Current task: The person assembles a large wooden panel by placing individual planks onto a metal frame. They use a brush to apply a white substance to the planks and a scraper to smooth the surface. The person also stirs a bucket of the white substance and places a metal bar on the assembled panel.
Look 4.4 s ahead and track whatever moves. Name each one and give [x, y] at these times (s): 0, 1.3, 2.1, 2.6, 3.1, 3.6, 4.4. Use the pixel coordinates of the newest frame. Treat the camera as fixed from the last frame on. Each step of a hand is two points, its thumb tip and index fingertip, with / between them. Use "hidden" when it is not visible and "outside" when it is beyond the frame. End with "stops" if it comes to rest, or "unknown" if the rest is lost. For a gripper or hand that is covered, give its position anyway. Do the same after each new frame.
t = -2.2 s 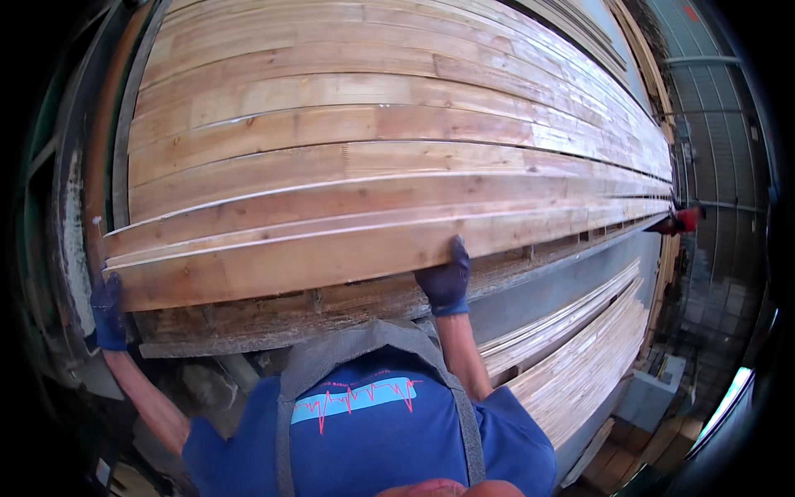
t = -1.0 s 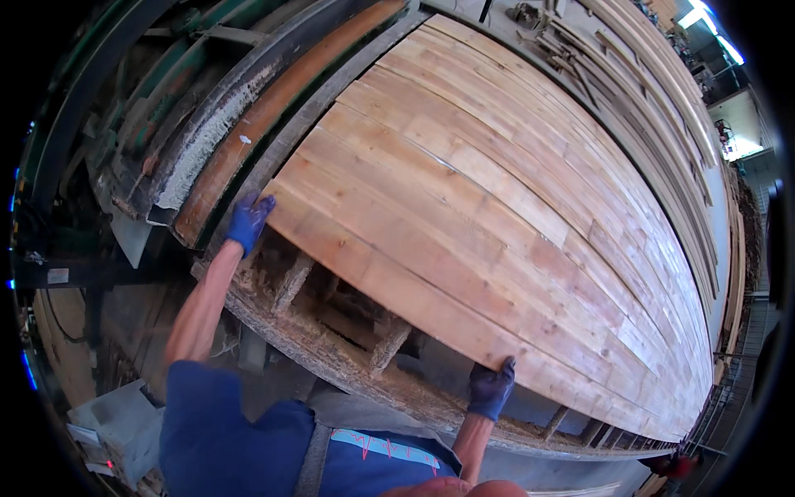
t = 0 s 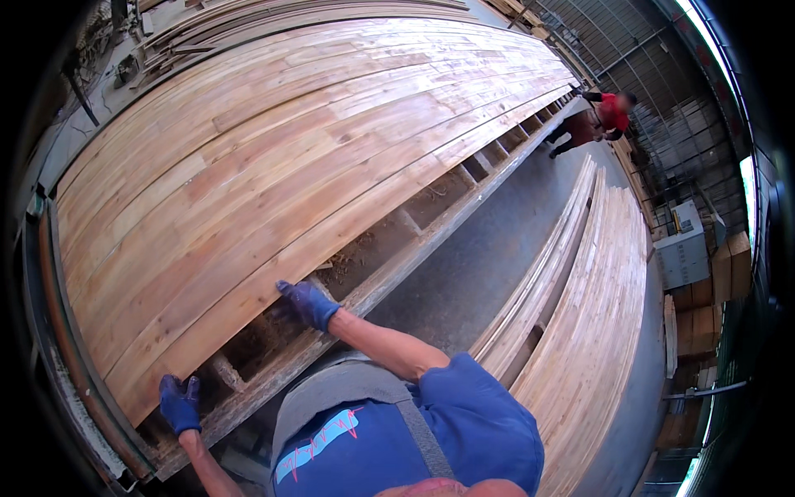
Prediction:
long wooden plank: [342, 226] [461, 139] [423, 115] [423, 115] [423, 115] [423, 115] [568, 89]
left hand: [190, 381]/[177, 386] [300, 266]/[296, 262] [557, 167]/[556, 164] [582, 150]/[581, 148] [583, 131]/[581, 130] [591, 121]/[589, 120] [572, 94]/[570, 92]
right hand: [278, 282]/[274, 290] [471, 243]/[461, 237] [556, 217]/[554, 216] [578, 191]/[576, 192] [567, 192]/[565, 195] [575, 192]/[576, 196] [587, 110]/[587, 110]

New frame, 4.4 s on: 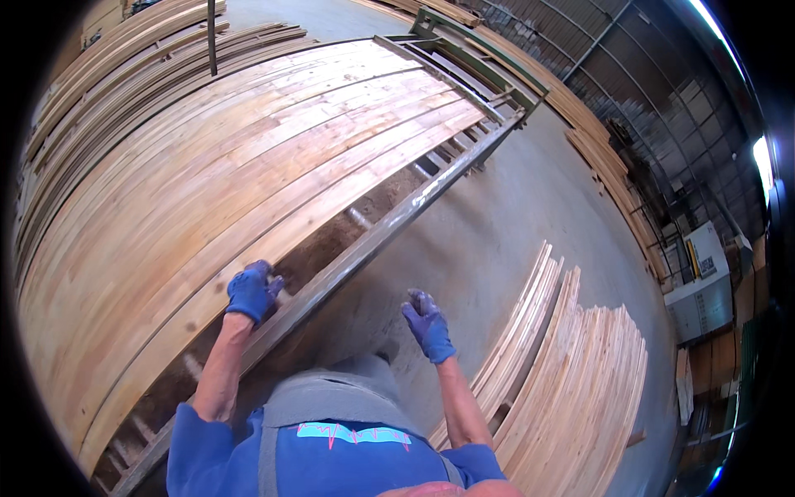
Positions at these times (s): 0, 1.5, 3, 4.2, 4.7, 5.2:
long wooden plank: [255, 263] [355, 229] hidden hidden hidden hidden
left hand: [278, 282]/[269, 275] [300, 273]/[276, 271] [302, 346]/[288, 346] outside outside unknown
right hand: [405, 307]/[412, 294] [354, 54]/[349, 63] [336, 316]/[332, 323] unknown

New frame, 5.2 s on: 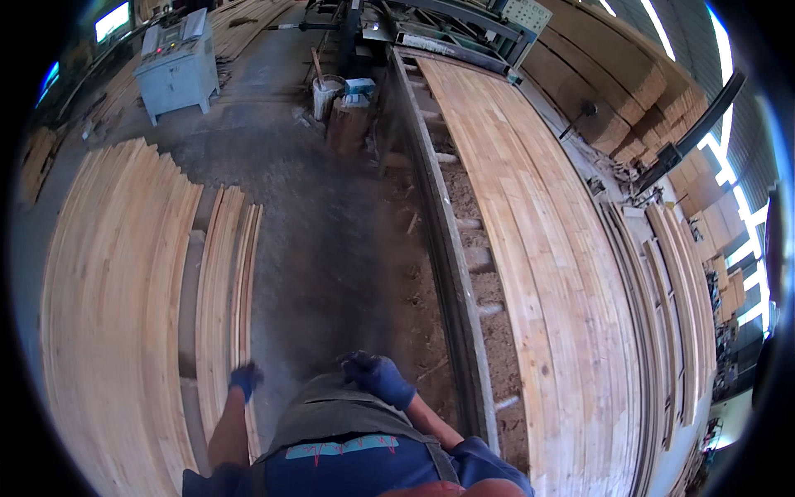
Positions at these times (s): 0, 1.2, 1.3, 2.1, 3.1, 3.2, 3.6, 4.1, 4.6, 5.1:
long wooden plank: [515, 286] [515, 286] [515, 286] [515, 286] [515, 286] [515, 286] [515, 286] [440, 94] [444, 107] [441, 90]
short whitish bar: hidden hidden hidden [396, 53] [396, 53] [396, 53] [408, 44] [403, 36] stops
left hand: [254, 365]/[260, 368] [308, 114]/[310, 120] [312, 106]/[314, 112] [310, 124]/[313, 127] [311, 102]/[312, 108] [315, 95]/[315, 102] [325, 82]/[326, 85] [392, 5]/outside outside [385, 15]/[387, 14]
right hand: [347, 367]/[345, 361] [367, 96]/[366, 96] [367, 94]/[367, 93] [402, 57]/[406, 54] [407, 60]/[409, 58] [408, 63]/[410, 61] [410, 66]/[412, 64] [432, 99]/[436, 100] [441, 110]/[444, 112] [435, 90]/[438, 93]

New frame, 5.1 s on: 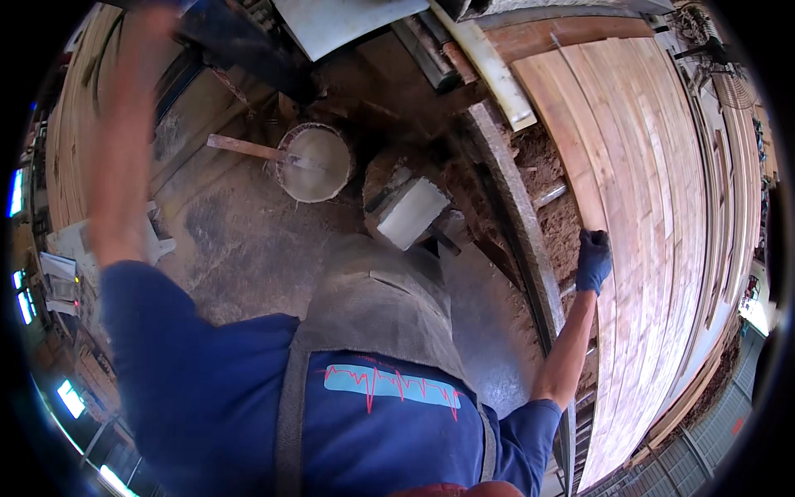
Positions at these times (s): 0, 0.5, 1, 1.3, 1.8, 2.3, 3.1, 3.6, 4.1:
long wooden plank: [596, 224] [588, 173] [573, 212] [573, 212] [573, 212] [573, 212] [602, 452] [599, 447] [591, 449]
metal scraper: [388, 189] [388, 189] [333, 132] [544, 352] [564, 451] [517, 481] [541, 493] outside [581, 493]
left hand: outside [381, 196]/[376, 196] [328, 154]/[324, 153] [499, 341]/[505, 327] [537, 434]/[535, 428] [545, 458]/[544, 454] [591, 456]/[594, 453] [597, 444]/[598, 443] [595, 451]/[594, 451]
right hand: [585, 229]/[590, 237] [572, 168]/[573, 171] [439, 357]/[441, 355] [471, 375]/[479, 362] [532, 433]/[539, 428] [501, 466]/[500, 461] [528, 486]/[528, 483] [546, 494]/[547, 492] [575, 490]/[575, 488]

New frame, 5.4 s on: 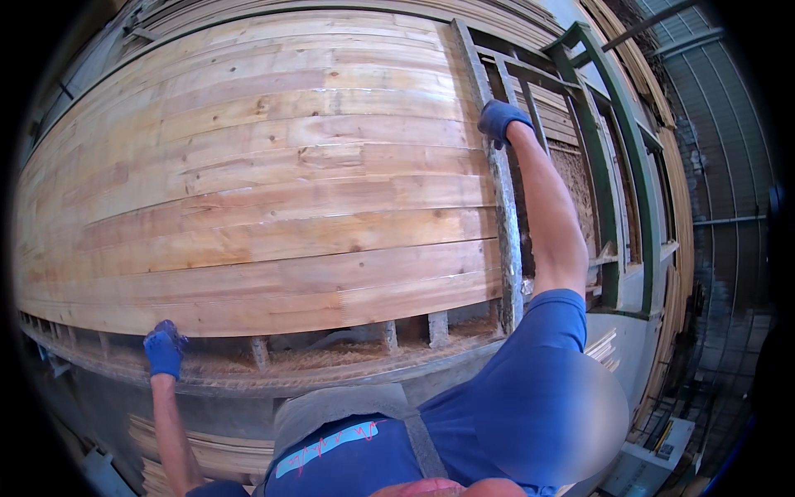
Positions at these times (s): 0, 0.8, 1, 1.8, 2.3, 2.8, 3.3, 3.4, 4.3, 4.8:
long wooden plank: [248, 316] [223, 293] [217, 290] [225, 315] [171, 287] [34, 299] stops
metal scraper: [488, 122] [464, 113] [470, 120] [386, 100] [258, 91] [78, 300] [60, 377] [61, 382] [62, 363] [75, 406]
left hand: [180, 336]/[172, 336] [185, 328]/[175, 319] [186, 328]/[175, 318] [183, 337]/[172, 326] [190, 317]/[183, 305] [147, 398]/[141, 391] [240, 472]/[243, 469] [211, 468]/[215, 465] [151, 460]/[155, 456] [128, 460]/[131, 457]
right hand: [487, 126]/[491, 131] [489, 112]/[486, 118] [498, 120]/[492, 130] [415, 98]/[410, 111] [293, 91]/[290, 106] [84, 295]/[88, 292] [58, 367]/[62, 370] [58, 373]/[62, 373] [64, 357]/[64, 356] [80, 397]/[81, 399]

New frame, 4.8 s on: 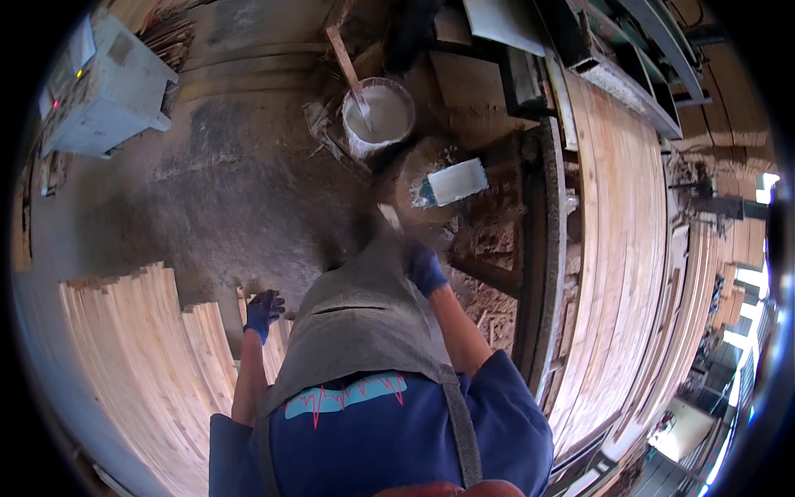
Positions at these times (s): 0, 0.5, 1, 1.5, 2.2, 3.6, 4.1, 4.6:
metal scraper: [394, 224] [407, 168] [437, 156] stops
wooden stirring stick: [348, 72] [348, 72] [348, 72] [348, 72] [337, 88] [342, 201] [356, 190] [387, 228]
left hand: [270, 291]/[277, 294] [218, 297]/[224, 302] [191, 260]/[195, 270] [273, 89]/[276, 94] [331, 69]/[341, 73] [370, 98]/[370, 92] [353, 105]/[357, 95] [338, 65]/[338, 54]
right hand: [408, 240]/[402, 241] [401, 175]/[398, 173] [405, 175]/[409, 176] [347, 221]/[345, 219] [352, 125]/[341, 122] [330, 213]/[334, 230] [351, 202]/[363, 213] [397, 258]/[408, 252]

